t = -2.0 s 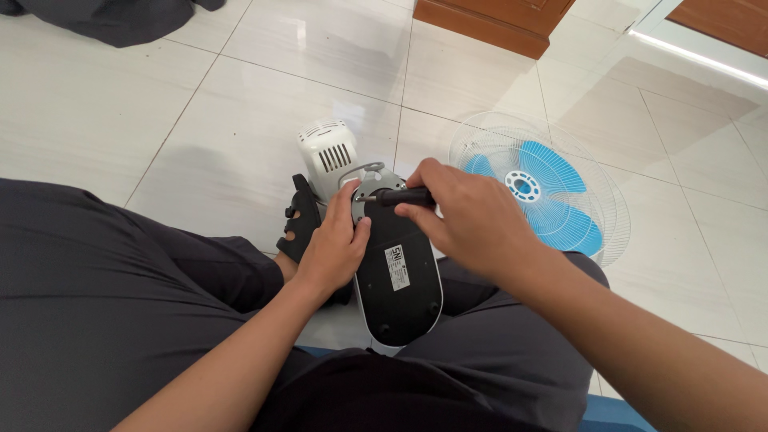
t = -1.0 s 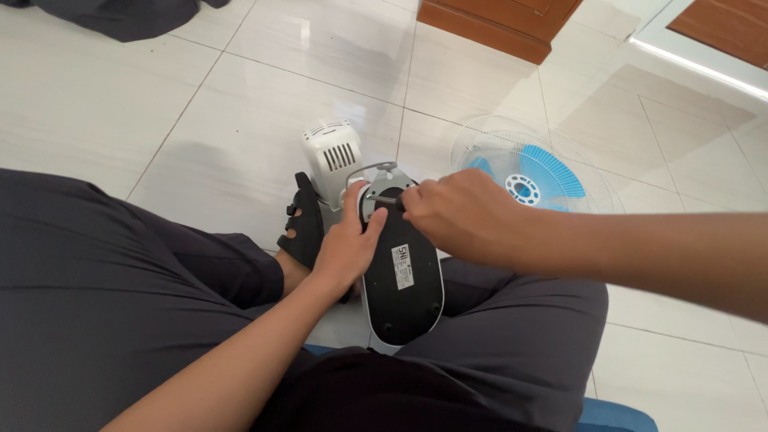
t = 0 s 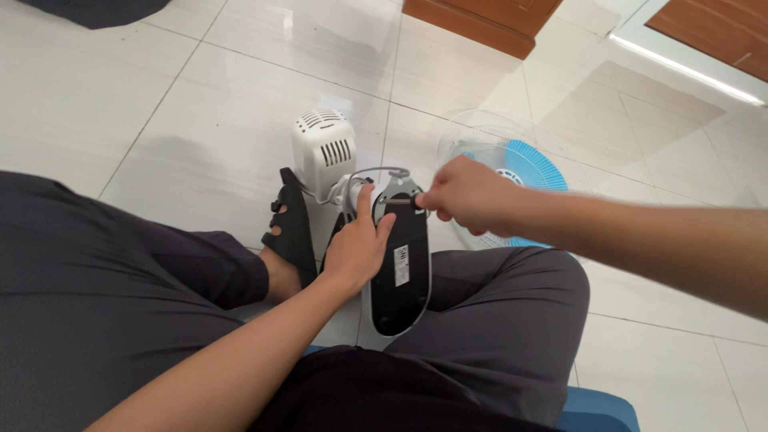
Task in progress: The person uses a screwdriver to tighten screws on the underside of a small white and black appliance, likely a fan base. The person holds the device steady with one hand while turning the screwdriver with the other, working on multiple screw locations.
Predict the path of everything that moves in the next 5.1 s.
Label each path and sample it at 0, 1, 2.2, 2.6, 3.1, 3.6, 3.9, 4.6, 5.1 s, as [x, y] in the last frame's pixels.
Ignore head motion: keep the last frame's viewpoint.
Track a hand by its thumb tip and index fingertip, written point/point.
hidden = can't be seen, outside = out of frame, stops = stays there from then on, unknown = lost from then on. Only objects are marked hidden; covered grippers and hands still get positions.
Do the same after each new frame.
right hand: [423, 201]/[437, 214] [420, 221]/[428, 207] [406, 217]/[402, 207] [416, 224]/[412, 201] [412, 196]/[407, 215] [432, 239]/[410, 203] [413, 203]/[412, 221] [414, 218]/[416, 218] [413, 197]/[412, 220]

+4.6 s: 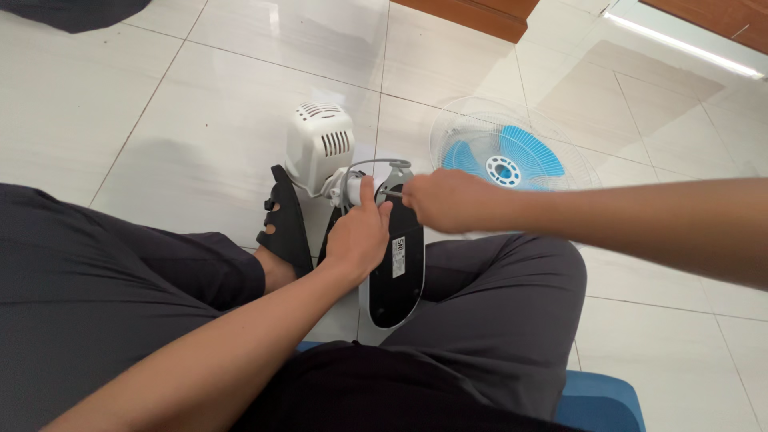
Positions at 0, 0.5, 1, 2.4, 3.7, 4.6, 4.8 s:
black-handled screwdriver: [400, 194] [415, 197] [420, 208] [426, 189] [425, 193] [438, 202] [439, 201]
left hand: [388, 207]/[363, 180] [381, 204]/[359, 178] [382, 203]/[362, 176] [401, 174]/[392, 175] [396, 168]/[400, 180] [397, 180]/[399, 187] [393, 168]/[399, 180]
right hand: [410, 205]/[411, 205] [408, 184]/[408, 207] [415, 196]/[412, 218] [438, 206]/[439, 196] [432, 193]/[433, 204] [434, 186]/[431, 214] [434, 187]/[431, 210]

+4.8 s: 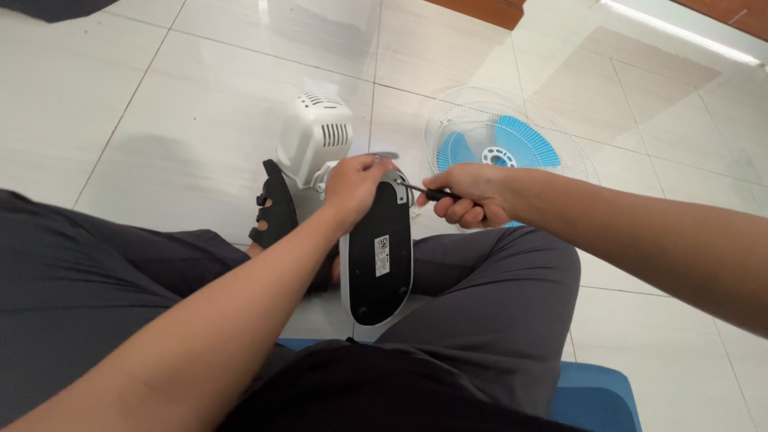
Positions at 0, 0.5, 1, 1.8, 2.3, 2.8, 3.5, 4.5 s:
black-handled screwdriver: [434, 194] [425, 190] [413, 185] [465, 230] [457, 230] [454, 232] hidden [406, 207]
left hand: [387, 160]/[393, 173] [388, 156]/[392, 168] [385, 160]/[392, 172] [382, 157]/[389, 167] [380, 161]/[383, 172] [379, 164]/[378, 175] [381, 165]/[386, 169] [367, 212]/[376, 160]
right hand: [429, 180]/[426, 204] [441, 212]/[419, 181] [426, 189]/[425, 203] [451, 211]/[447, 226] [434, 202]/[420, 193] [418, 200]/[420, 203] [411, 195]/[417, 197] [376, 208]/[376, 204]

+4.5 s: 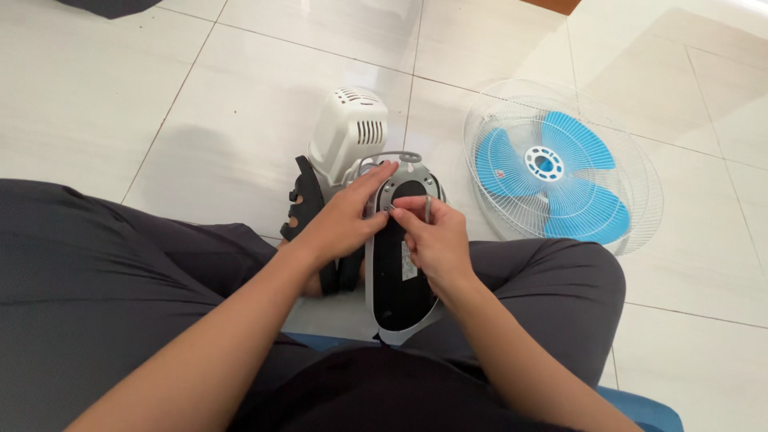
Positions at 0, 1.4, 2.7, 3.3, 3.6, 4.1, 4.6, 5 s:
black-handled screwdriver: [427, 211] [416, 199] [420, 305] [424, 235] [424, 232] [433, 232] [428, 205] [433, 199]
left hand: [386, 216]/[397, 162] [379, 217]/[388, 190] stops
right hand: [396, 212]/[396, 207] [386, 203]/[391, 206] [413, 285]/[405, 274] [421, 250]/[415, 223] [420, 247]/[413, 219] [436, 251]/[431, 212] [438, 207]/[449, 209] [444, 204]/[458, 202]

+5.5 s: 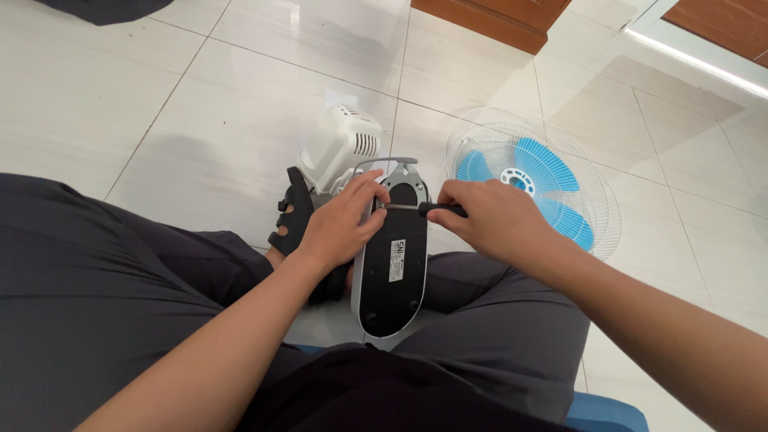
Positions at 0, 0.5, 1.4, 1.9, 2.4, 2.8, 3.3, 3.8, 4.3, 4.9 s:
left hand: [383, 215]/[381, 201] [383, 217]/[382, 200] [384, 212]/[382, 171] stops
right hand: [432, 216]/[450, 215] [437, 217]/[449, 211] [423, 229]/[435, 207] [425, 225]/[430, 206] [428, 222]/[439, 209] [423, 231]/[441, 211] [423, 207]/[441, 221] [420, 222]/[432, 212] [432, 226]/[438, 208] [437, 223]/[439, 206]

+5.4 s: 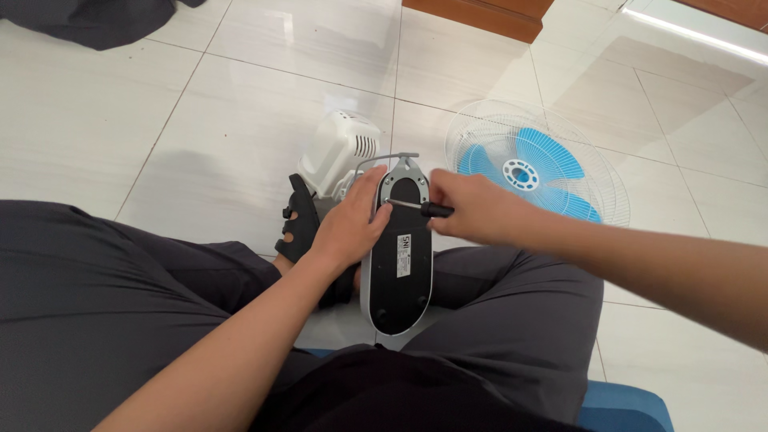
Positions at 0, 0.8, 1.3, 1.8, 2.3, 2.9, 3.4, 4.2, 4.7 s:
black-handled screwdriver: [430, 210] [425, 200] [429, 211] [432, 200] [421, 201] [413, 202] [424, 205] [423, 211] [430, 207]
right hand: [427, 222]/[440, 205] [433, 215]/[442, 203] [430, 220]/[436, 205] [420, 189]/[433, 215] [424, 210]/[438, 207] [426, 217]/[437, 206] [428, 215]/[432, 198] [431, 222]/[421, 210] [418, 198]/[414, 210]

